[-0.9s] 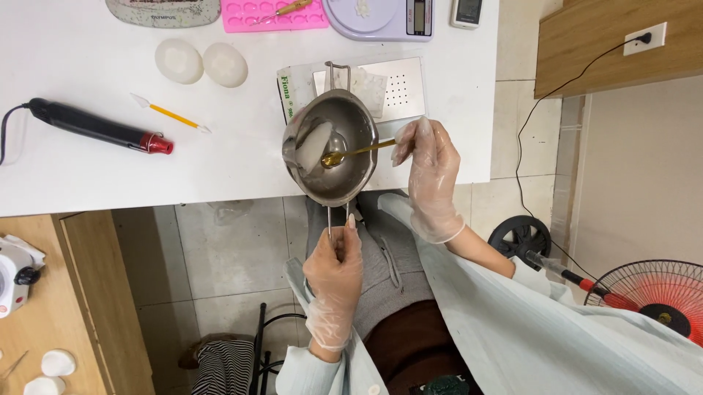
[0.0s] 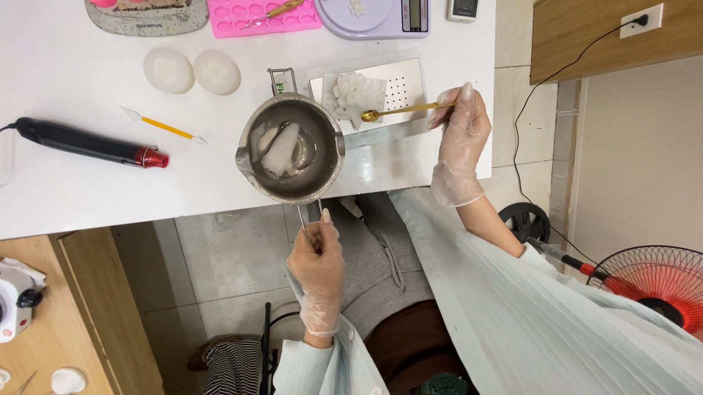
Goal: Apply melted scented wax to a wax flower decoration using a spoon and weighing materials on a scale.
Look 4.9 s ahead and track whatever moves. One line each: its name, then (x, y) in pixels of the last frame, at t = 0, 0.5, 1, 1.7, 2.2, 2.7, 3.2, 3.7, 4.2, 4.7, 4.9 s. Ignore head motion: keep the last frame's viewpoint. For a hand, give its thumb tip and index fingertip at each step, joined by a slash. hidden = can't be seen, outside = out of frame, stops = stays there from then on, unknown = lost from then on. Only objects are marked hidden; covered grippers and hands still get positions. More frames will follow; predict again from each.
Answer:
steel melting pot with wax: (291, 149) (292, 150) (294, 149) (295, 149) (294, 151) (299, 148) (278, 148) (255, 158) (254, 161) (275, 159) (280, 160)
gold spoon: (404, 110) (399, 111) (398, 113) (399, 112) (396, 114) (369, 135) (329, 149) (305, 149) (304, 152) (324, 155) (329, 159)
small white wax flower: hidden hidden hidden hidden hidden outside outside outside outside (408, 110) (409, 108)
left hand: (328, 217)/(329, 234) (328, 220)/(331, 234) (329, 217)/(330, 232) (329, 218)/(330, 232) (329, 218)/(330, 233) (332, 215)/(335, 228) (324, 209)/(333, 226) (313, 209)/(326, 225) (313, 211)/(327, 226) (325, 216)/(335, 229) (328, 217)/(338, 232)
right hand: (472, 87)/(446, 104) (461, 92)/(440, 108) (454, 95)/(437, 108) (452, 95)/(436, 108) (442, 97)/(430, 107) (434, 121)/(416, 133) (417, 81)/(411, 61) outside outside (406, 123)/(411, 100) (410, 120)/(417, 99)

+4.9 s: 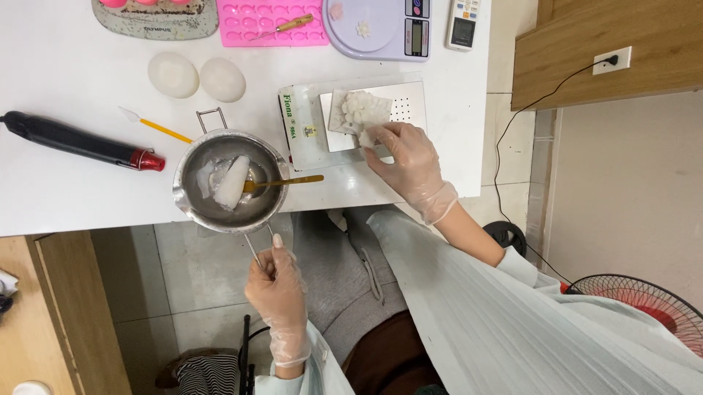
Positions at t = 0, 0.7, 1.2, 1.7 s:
small white wax flower: (366, 138) (357, 132) (353, 132) (351, 137)
right hand: (369, 148)/(375, 130) (370, 147)/(373, 139) (377, 156)/(360, 140) (373, 156)/(353, 137)

